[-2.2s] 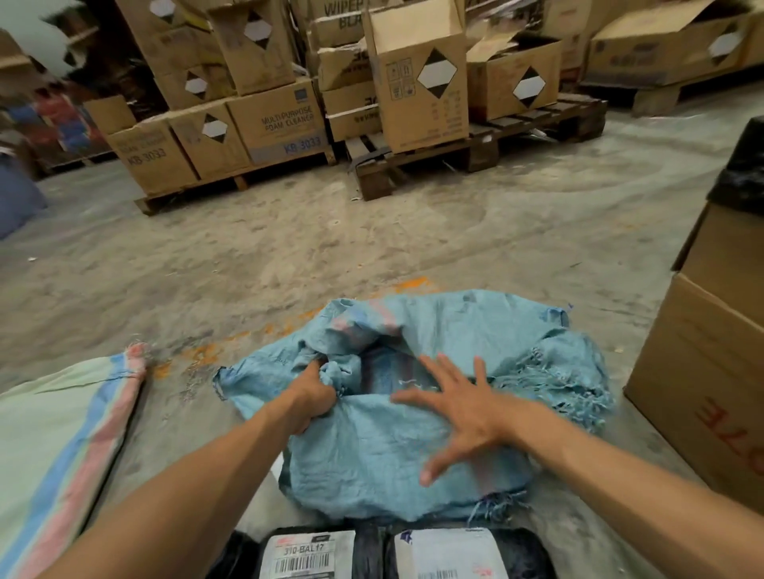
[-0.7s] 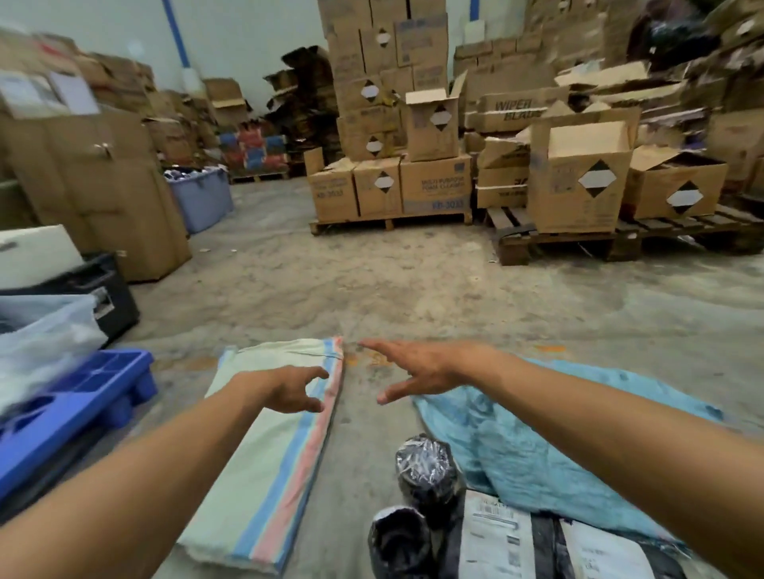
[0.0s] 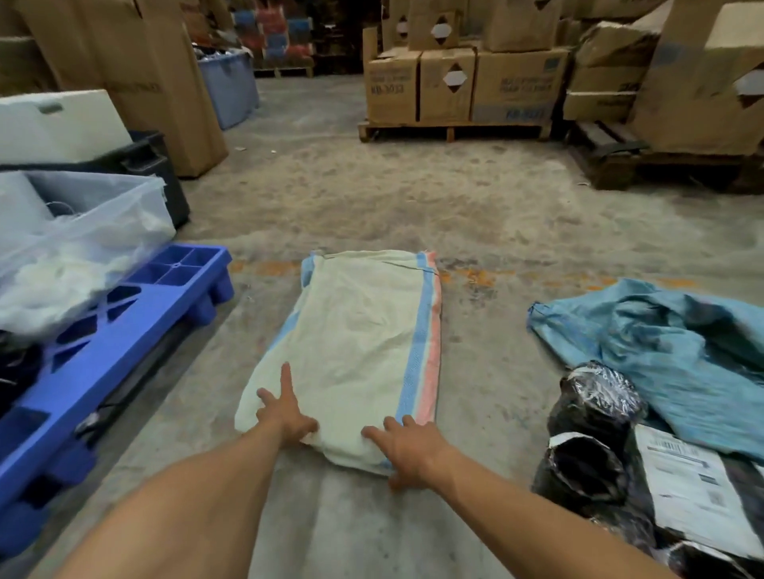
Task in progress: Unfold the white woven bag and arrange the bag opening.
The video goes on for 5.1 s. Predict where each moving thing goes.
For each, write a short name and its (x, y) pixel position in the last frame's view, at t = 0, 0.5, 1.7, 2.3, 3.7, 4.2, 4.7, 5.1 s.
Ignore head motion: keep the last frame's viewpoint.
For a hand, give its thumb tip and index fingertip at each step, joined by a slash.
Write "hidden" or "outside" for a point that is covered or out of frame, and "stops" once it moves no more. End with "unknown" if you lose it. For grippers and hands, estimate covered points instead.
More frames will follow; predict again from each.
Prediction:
white striped woven bag: (352, 352) (363, 346) (317, 280) (335, 292) (354, 248) (346, 257) (361, 263) (369, 240)
left hand: (313, 426)/(285, 362) (311, 347)/(300, 361) outside (281, 73)/outside (276, 10)/(277, 10) (358, 60)/(355, 77) (313, 26)/(340, 61) (207, 12)/outside
right hand: (393, 480)/(375, 432) (420, 358)/(411, 359) (368, 274)/(397, 195) (364, 9)/(355, 28) (391, 23)/outside outside outside (505, 12)/(478, 29)

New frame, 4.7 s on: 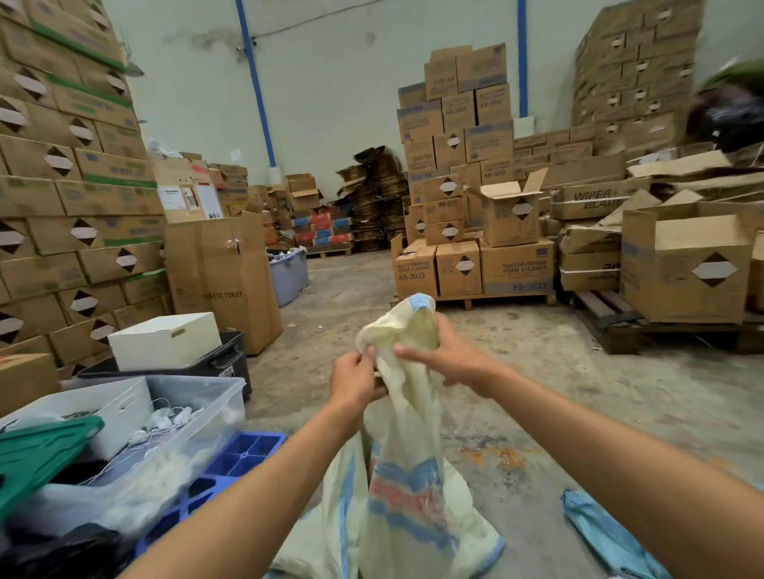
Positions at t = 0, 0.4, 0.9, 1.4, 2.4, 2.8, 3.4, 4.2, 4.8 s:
white striped woven bag: (400, 460) (409, 439) (442, 450) (425, 452) (388, 491) (359, 501) (353, 498) (334, 502) (353, 481)
left hand: (370, 346)/(385, 361) (316, 345)/(294, 329) (387, 316)/(395, 304) (348, 347)/(345, 356) (272, 387)/(274, 392) (263, 405)/(279, 399) (245, 409)/(244, 409) (212, 429)/(193, 431) (179, 374)/(190, 362)
right hand: (390, 345)/(417, 320) (474, 334)/(460, 340) (441, 334)/(429, 311) (469, 322)/(453, 333) (478, 412)/(446, 374) (477, 411)/(470, 416) (456, 424)/(476, 392) (499, 389)/(485, 392) (499, 395)/(488, 370)

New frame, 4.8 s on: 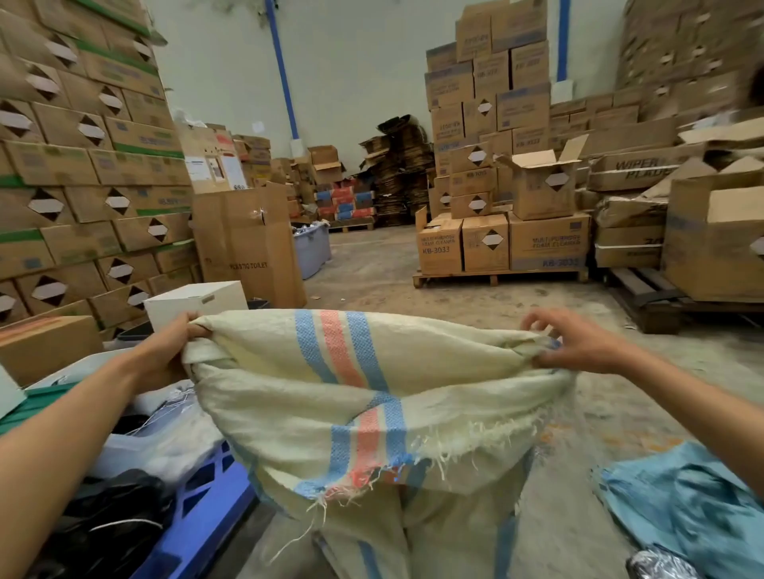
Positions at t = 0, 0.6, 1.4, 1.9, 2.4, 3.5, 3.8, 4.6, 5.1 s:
white striped woven bag: (382, 442) (393, 433) (405, 305) (406, 382) (413, 404) (410, 429) (401, 439) (414, 415) (428, 302)
left hand: (212, 333)/(222, 322) (259, 333)/(267, 332) (211, 166)/(227, 150) (284, 345)/(276, 350) (252, 343)/(274, 343) (250, 371)/(256, 369) (245, 394)/(239, 391) (246, 328)/(246, 327) (261, 169)/(276, 168)
right hand: (534, 365)/(523, 339) (528, 326)/(511, 323) (571, 186)/(561, 172) (599, 324)/(581, 321) (624, 355)/(587, 349) (550, 359)/(539, 354) (582, 347)/(565, 352) (561, 325)/(543, 307) (578, 233)/(590, 218)

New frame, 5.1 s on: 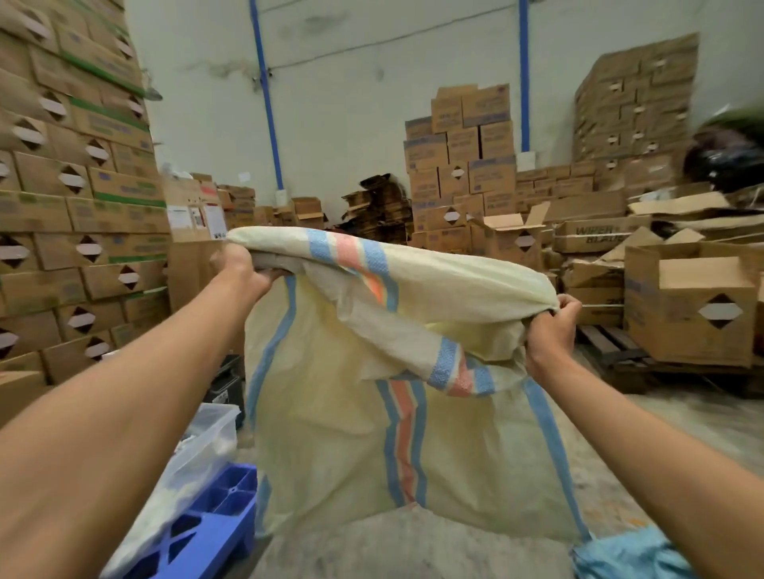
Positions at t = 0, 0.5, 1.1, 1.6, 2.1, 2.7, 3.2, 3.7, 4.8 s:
white striped woven bag: (400, 376) (384, 493) (382, 524) (370, 549) (376, 535) (379, 535) (366, 531) (364, 526) (374, 497)
left hand: (239, 241)/(255, 238) (228, 447)/(229, 465) (223, 444)/(214, 438) (196, 506)/(215, 509) (222, 454)/(220, 446) (230, 461)/(244, 457) (170, 421)/(189, 429) (209, 392)/(203, 394) (209, 394)/(188, 395)
right hand: (540, 312)/(550, 299) (573, 436)/(567, 435) (513, 479)/(507, 421) (577, 522)/(559, 501) (514, 456)/(518, 436) (536, 490)/(521, 476) (540, 429)/(550, 438) (494, 442)/(496, 430) (491, 445)/(486, 412)

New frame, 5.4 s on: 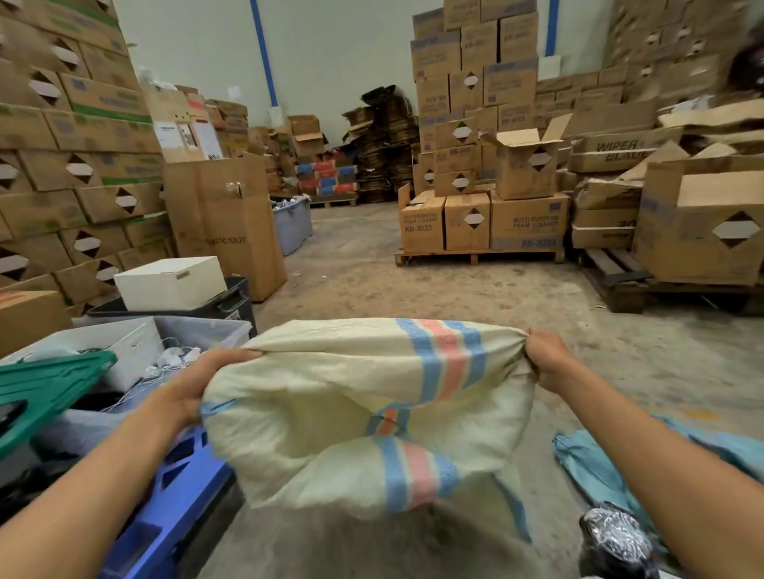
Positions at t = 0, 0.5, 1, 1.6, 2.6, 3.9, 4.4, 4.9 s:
white striped woven bag: (376, 418) (388, 422) (366, 418) (362, 442) (357, 445) (389, 496) (391, 492) (391, 503)
left hand: (276, 356)/(279, 362) (220, 360)/(217, 355) (264, 366)/(251, 377) (207, 382)/(189, 385) (158, 343)/(211, 362) (299, 402)/(327, 425) (313, 415)/(309, 433) (322, 449)/(304, 490)
right hand: (518, 349)/(506, 342) (491, 344)/(489, 320) (482, 341)/(501, 352) (478, 404)/(476, 383) (499, 354)/(496, 352) (429, 520)/(432, 515) (437, 495)/(433, 456) (390, 461)/(421, 414)

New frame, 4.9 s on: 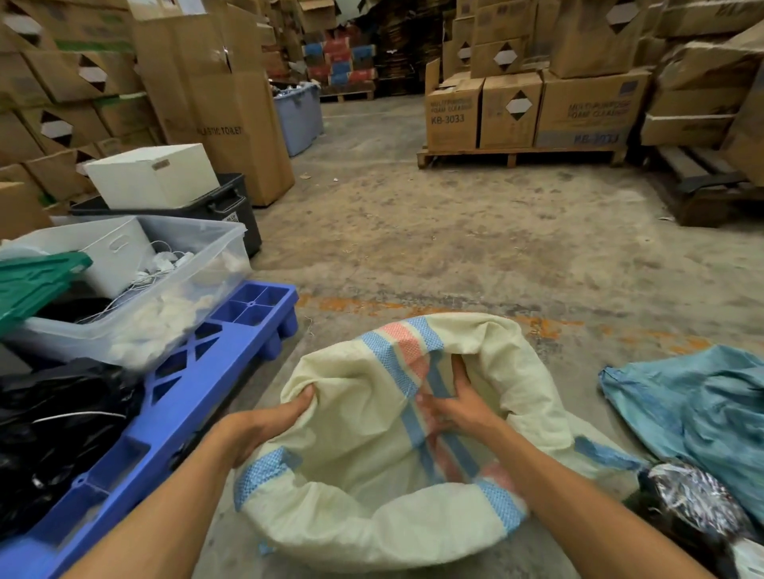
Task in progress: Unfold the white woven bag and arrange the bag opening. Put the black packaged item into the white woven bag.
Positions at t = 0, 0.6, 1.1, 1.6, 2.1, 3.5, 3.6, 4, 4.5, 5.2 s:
white striped woven bag: (406, 442) (404, 449) (414, 465) (416, 474) (410, 462) (418, 476) (418, 479) (415, 459) (424, 467) (440, 461)
left hand: (322, 381)/(304, 419) (287, 354)/(286, 378) (409, 440)/(413, 431) (410, 532)/(391, 533) (391, 443)/(359, 380) (391, 500)/(397, 425) (383, 526)/(399, 451) (351, 483)/(352, 410) (374, 507)/(372, 462) (503, 447)/(498, 438)
right hand: (407, 395)/(447, 340) (416, 502)/(396, 472) (428, 472)/(409, 469) (445, 437)/(439, 378) (481, 500)/(461, 487) (451, 491)/(452, 493) (442, 451)/(446, 435) (484, 495)/(459, 406) (453, 453)/(485, 378) (556, 406)/(548, 383)

